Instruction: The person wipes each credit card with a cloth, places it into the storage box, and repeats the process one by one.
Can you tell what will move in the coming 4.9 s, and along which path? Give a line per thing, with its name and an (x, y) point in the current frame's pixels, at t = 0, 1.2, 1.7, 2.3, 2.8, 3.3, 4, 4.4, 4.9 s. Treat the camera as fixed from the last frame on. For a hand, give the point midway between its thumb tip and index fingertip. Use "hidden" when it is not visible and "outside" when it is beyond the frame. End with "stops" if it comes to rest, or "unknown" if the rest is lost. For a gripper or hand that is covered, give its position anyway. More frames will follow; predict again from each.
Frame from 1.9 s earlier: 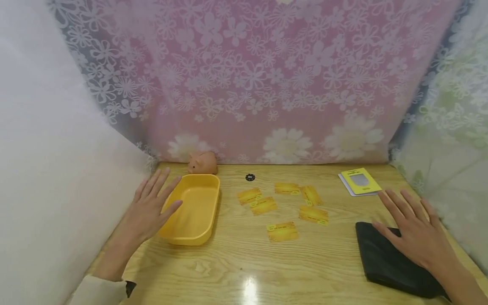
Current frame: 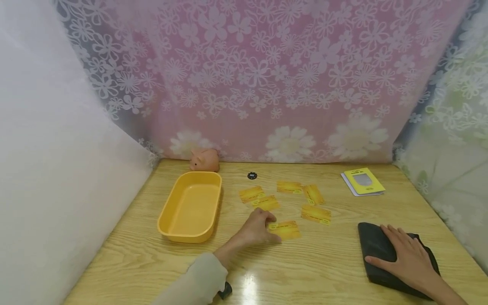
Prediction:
dark cleaning cloth: (393, 258) (395, 258) (393, 261) (393, 261) (390, 251) (382, 241) (352, 230) (333, 226) (310, 225)
yellow credit card: (284, 230) (286, 229) (285, 228) (288, 225) (291, 218) (287, 205) (287, 196) stops
left hand: (283, 229) (285, 231) (285, 226) (289, 222) (290, 213) (285, 202) (282, 195) stops
right hand: (380, 236) (381, 238) (374, 242) (372, 241) (377, 229) (369, 219) (341, 211) (320, 206) (295, 206)

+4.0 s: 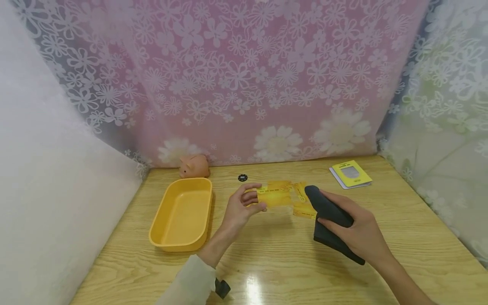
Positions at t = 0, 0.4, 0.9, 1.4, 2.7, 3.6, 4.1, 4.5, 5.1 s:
dark cleaning cloth: (334, 224) (315, 221) (292, 222) (296, 219) (303, 220) (286, 220) (311, 218) (312, 218) (279, 224)
right hand: (326, 206) (306, 202) (281, 205) (286, 203) (295, 204) (278, 208) (304, 202) (305, 202) (273, 211)

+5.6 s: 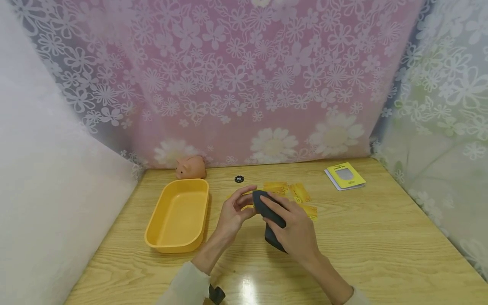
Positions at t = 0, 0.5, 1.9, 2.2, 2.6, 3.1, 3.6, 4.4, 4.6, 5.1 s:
dark cleaning cloth: (275, 221) (299, 218) (308, 218) (308, 218) (310, 219) (309, 219) (307, 219) (284, 222) (273, 224) (276, 223)
right hand: (268, 209) (294, 202) (304, 201) (305, 202) (306, 201) (305, 202) (303, 202) (278, 209) (267, 212) (269, 212)

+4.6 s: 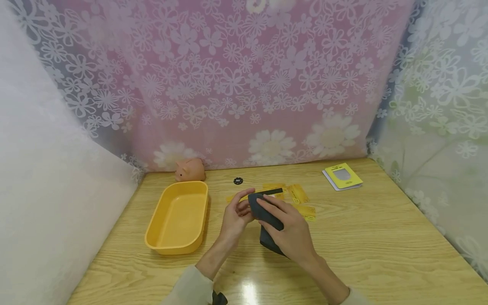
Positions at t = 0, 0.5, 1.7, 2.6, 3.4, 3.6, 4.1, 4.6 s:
dark cleaning cloth: (271, 224) (274, 223) (288, 225) (270, 227) (294, 225) (301, 223) (291, 225) (271, 227)
right hand: (264, 212) (266, 212) (283, 211) (263, 215) (290, 209) (296, 205) (286, 209) (265, 215)

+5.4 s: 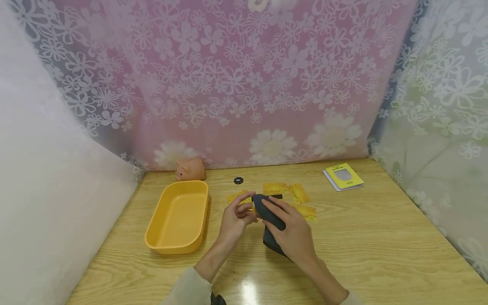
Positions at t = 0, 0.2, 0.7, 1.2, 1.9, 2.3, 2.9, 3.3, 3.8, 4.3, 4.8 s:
dark cleaning cloth: (274, 225) (280, 225) (304, 219) (319, 221) (330, 222) (331, 225) (331, 225) (332, 225) (332, 225) (323, 223) (316, 223)
yellow credit card: (268, 203) (264, 205) (263, 203) (237, 193) (189, 188) (189, 202) (191, 209) stops
left hand: (261, 202) (260, 203) (256, 202) (229, 191) (181, 188) (184, 201) (188, 205) (188, 201) (189, 194) (221, 187) (249, 199)
right hand: (268, 212) (275, 210) (300, 203) (314, 203) (325, 205) (327, 205) (326, 206) (327, 207) (327, 206) (319, 204) (312, 205)

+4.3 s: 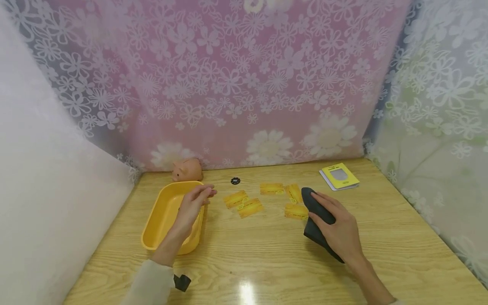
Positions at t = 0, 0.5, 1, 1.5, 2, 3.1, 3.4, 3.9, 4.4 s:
dark cleaning cloth: (319, 222) (312, 222) (309, 222) (309, 222) hidden (310, 223) (309, 224) (305, 225) (289, 222)
yellow credit card: (249, 208) (249, 208) (249, 208) (251, 208) (251, 209) (254, 213) (253, 212) (257, 210) (260, 200)
left hand: (218, 188) (246, 199) (250, 207) (251, 209) (252, 211) (253, 213) (255, 213) (255, 206) (255, 199)
right hand: (315, 204) (308, 204) stops

